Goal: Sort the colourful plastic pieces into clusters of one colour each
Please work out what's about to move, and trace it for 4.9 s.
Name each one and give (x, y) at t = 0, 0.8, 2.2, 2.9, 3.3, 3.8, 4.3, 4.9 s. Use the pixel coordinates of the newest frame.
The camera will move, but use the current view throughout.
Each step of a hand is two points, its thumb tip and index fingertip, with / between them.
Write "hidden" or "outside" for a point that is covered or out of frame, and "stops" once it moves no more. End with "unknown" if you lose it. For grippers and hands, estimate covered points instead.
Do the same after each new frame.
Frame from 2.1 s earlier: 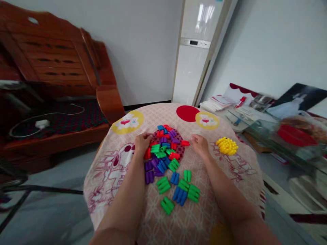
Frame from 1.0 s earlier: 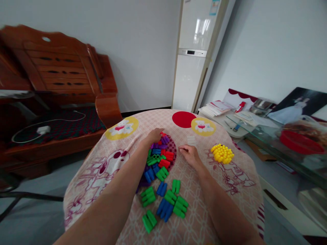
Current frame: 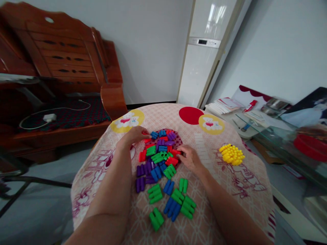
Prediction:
red plastic piece: (176, 152) (202, 140) stops
red plastic piece: (143, 156) (143, 156) (156, 128) (184, 139) (196, 143) (197, 140) stops
left hand: (150, 137)/(148, 138) (150, 136)/(151, 135) (157, 133)/(158, 127) (184, 141)/(182, 140) (174, 136)/(174, 134) (152, 129)/(152, 127) (142, 137)/(144, 134) (145, 140)/(148, 139)
right hand: (177, 155)/(175, 153) (201, 142)/(201, 140) (200, 139)/(199, 137) (187, 144)/(186, 140) (198, 142)/(198, 145) (199, 141)/(198, 142) (197, 142)/(196, 142) (197, 143)/(195, 143)

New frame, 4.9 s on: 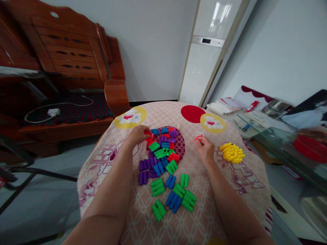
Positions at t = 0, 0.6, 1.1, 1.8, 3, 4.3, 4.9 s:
red plastic piece: (150, 139) (152, 137) (152, 139) (185, 140) (200, 140) (201, 138) hidden
red plastic piece: hidden hidden hidden hidden (166, 136) (183, 137) (207, 141)
left hand: (148, 136)/(151, 135) (151, 134)/(156, 134) (153, 135)/(153, 135) (183, 138)/(181, 137) (163, 131)/(164, 131) (184, 140)/(181, 138) (165, 127)/(164, 125)
right hand: (198, 141)/(196, 141) (197, 142)/(195, 141) (194, 142)/(192, 142) (185, 143)/(184, 139) (207, 137)/(204, 136) (185, 143)/(184, 142) (211, 139)/(211, 142)

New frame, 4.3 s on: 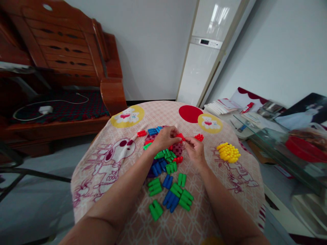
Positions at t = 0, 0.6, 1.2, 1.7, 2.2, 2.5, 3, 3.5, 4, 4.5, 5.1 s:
red plastic piece: (142, 133) (142, 133) (142, 133) (142, 133) (142, 133) (142, 133) (142, 133) (142, 133) (150, 125) (195, 138) (193, 139)
red plastic piece: (180, 137) (204, 141) (201, 142) (201, 142) hidden hidden hidden hidden hidden hidden hidden
red plastic piece: (169, 129) (169, 129) (169, 129) (169, 129) (171, 128) (185, 126) (195, 136) (193, 137) (193, 137) hidden hidden
left hand: (181, 140)/(179, 138) (163, 126)/(162, 125) (164, 128)/(164, 127) (165, 129)/(168, 127) (168, 130)/(169, 128) (182, 126)/(184, 124) (191, 134)/(194, 133) (162, 126)/(165, 122) (151, 128)/(152, 128) (190, 138)/(194, 138) (168, 134)/(171, 133)
right hand: (182, 142)/(182, 142) (208, 139)/(208, 142) (206, 138)/(203, 142) stops

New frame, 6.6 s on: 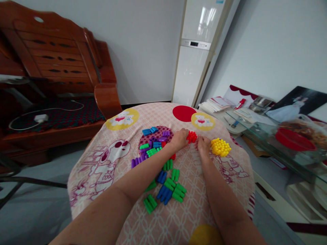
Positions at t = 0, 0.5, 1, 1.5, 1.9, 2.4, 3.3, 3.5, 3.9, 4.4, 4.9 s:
red plastic piece: (173, 157) (173, 157) (186, 144) (189, 143) (190, 143) hidden hidden hidden hidden hidden hidden
red plastic piece: (163, 144) (163, 144) (163, 144) (163, 144) (164, 143) (165, 142) (196, 142) (194, 142) hidden hidden hidden
blue plastic piece: (154, 129) (154, 129) (154, 129) (154, 129) (154, 129) (154, 129) (154, 129) (154, 129) (154, 129) (155, 130) (156, 136)
left hand: (186, 139)/(187, 137) (173, 143)/(174, 142) (184, 141)/(184, 142) (194, 142)/(195, 140) (164, 141)/(166, 141) (164, 140)/(165, 140) (153, 126)/(152, 124) (148, 126)/(147, 125) (145, 130)/(145, 127) (153, 136)/(154, 130) (159, 140)/(162, 135)
right hand: (200, 135)/(197, 141) (199, 136)/(196, 141) (200, 136)/(196, 141) (200, 135)/(196, 141) (200, 136)/(196, 141) (206, 132)/(202, 137) (199, 138)/(198, 141) (199, 135)/(197, 141) (187, 135)/(188, 143) (173, 146)/(175, 152) (172, 144)/(174, 151)

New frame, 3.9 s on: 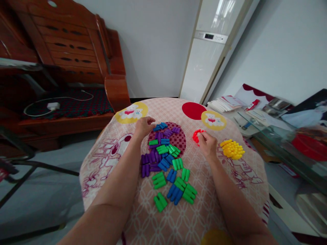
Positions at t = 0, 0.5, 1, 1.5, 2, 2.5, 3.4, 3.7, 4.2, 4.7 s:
purple plastic piece: (176, 130) (176, 130) (176, 130) (176, 130) (176, 130) (183, 155) (210, 157) (209, 163) (213, 164) (213, 164)
purple plastic piece: (168, 133) (168, 133) (168, 133) (168, 133) (168, 133) (168, 133) (168, 133) (168, 133) (168, 133) (184, 156)
blue plastic piece: (157, 128) (158, 127) hidden hidden hidden (151, 141) hidden hidden (142, 150) (142, 150)
blue plastic piece: (163, 125) (164, 126) (165, 132) (164, 140) (165, 144) (165, 144) (165, 144) (165, 144) hidden hidden
green plastic piece: (153, 142) (153, 142) (153, 145) (153, 148) (153, 151) (152, 152) (149, 153) stops
left hand: (155, 126)/(155, 122) (162, 132)/(163, 126) (169, 136)/(171, 132) (168, 144)/(171, 140) (161, 141)/(163, 138) (157, 141)/(159, 138) (147, 137)/(148, 133) (151, 147)/(149, 151) (172, 149)/(176, 148) (182, 156)/(182, 152)
right hand: (199, 134)/(200, 142) (183, 144)/(185, 151) (182, 142)/(183, 149) (172, 136)/(170, 136) (191, 153)/(186, 150) (181, 164)/(183, 158) (209, 155)/(210, 156) (207, 151)/(209, 155) (213, 150)/(211, 155) (219, 151)/(213, 152)

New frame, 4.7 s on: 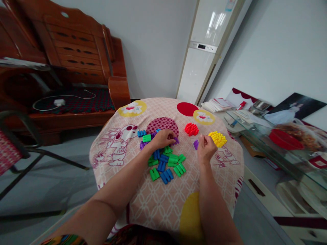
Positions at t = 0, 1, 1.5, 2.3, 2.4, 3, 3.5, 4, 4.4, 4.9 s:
purple plastic piece: (175, 140) (196, 145) (195, 142) (194, 145) stops
purple plastic piece: hidden hidden hidden hidden (153, 145) (158, 130) (177, 138) (180, 140) (204, 136) (200, 146)
left hand: (174, 142)/(174, 140) (168, 132)/(168, 131) (161, 129)/(162, 128) (158, 132)/(164, 129) (152, 128)/(157, 126) (159, 134)/(161, 127) (177, 143)/(180, 135) (179, 144)/(183, 139) (177, 141)/(180, 137) (176, 139)/(178, 136)
right hand: (202, 136)/(199, 138) (202, 140)/(200, 141) (193, 142)/(195, 139) (199, 138)/(199, 136) (199, 138)/(199, 136) (204, 138)/(201, 137) (183, 139)/(182, 137) (182, 140)/(181, 137) (205, 137)/(205, 135) (197, 149)/(199, 141)

